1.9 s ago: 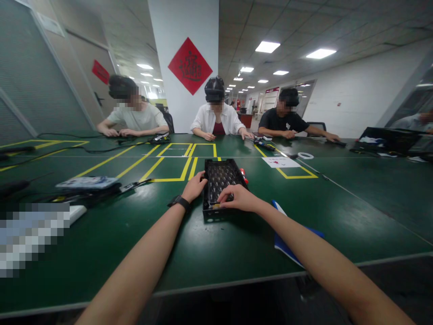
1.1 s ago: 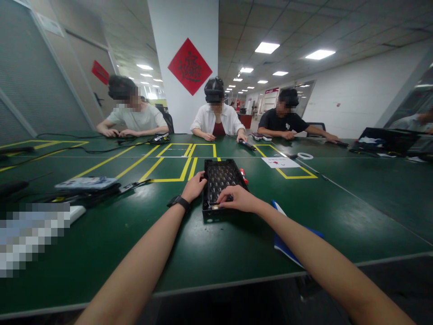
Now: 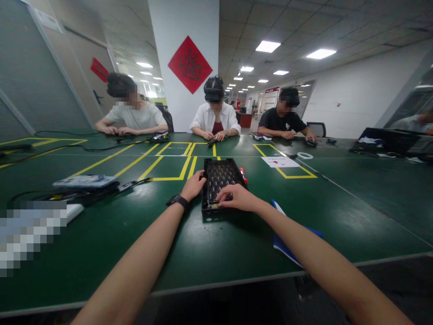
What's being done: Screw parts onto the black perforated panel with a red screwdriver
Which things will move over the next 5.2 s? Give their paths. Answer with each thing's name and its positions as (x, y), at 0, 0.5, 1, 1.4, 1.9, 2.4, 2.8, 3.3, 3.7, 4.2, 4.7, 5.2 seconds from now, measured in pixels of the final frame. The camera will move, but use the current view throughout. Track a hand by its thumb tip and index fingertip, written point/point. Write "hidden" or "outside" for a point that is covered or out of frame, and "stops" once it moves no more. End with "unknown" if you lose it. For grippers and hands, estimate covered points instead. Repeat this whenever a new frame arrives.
red and black screwdriver: (244, 175) (244, 175) (244, 175) (244, 175) (244, 175) (244, 175) (245, 178) (262, 163) (245, 169) (245, 170) (249, 166) (240, 172)
left hand: (205, 178)/(205, 171) (205, 178)/(205, 171) (205, 178)/(205, 170) (205, 178)/(205, 170) (205, 178)/(205, 171) (208, 179)/(207, 170) (216, 181)/(215, 177) (223, 190)/(219, 191) (220, 188)/(216, 191) (220, 188)/(216, 191) (210, 178)/(209, 176) (206, 183)/(214, 183)
right hand: (221, 207)/(217, 201) (221, 206)/(218, 202) (221, 205)/(218, 204) (221, 206)/(218, 204) (221, 206)/(218, 205) (247, 178)/(246, 176) (244, 182)/(248, 183) (254, 164)/(249, 170) (237, 171)/(239, 171) (237, 171)/(240, 171) (242, 167)/(241, 168) (234, 171)/(235, 173)

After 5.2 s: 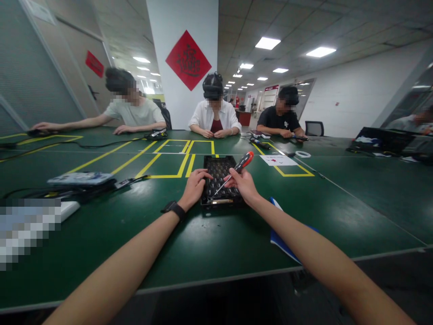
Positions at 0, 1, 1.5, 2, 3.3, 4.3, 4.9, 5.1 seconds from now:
red and black screwdriver: (237, 170) (235, 171) (235, 165) (238, 162) (233, 161) stops
left hand: (204, 181)/(212, 180) (209, 181)/(212, 198) (219, 188)/(216, 190) (219, 187)/(218, 188) (217, 188)/(219, 191) stops
right hand: (232, 169)/(232, 171) (229, 171)/(231, 172) (231, 169)/(231, 170) (230, 170)/(230, 167) (230, 171)/(224, 167) stops

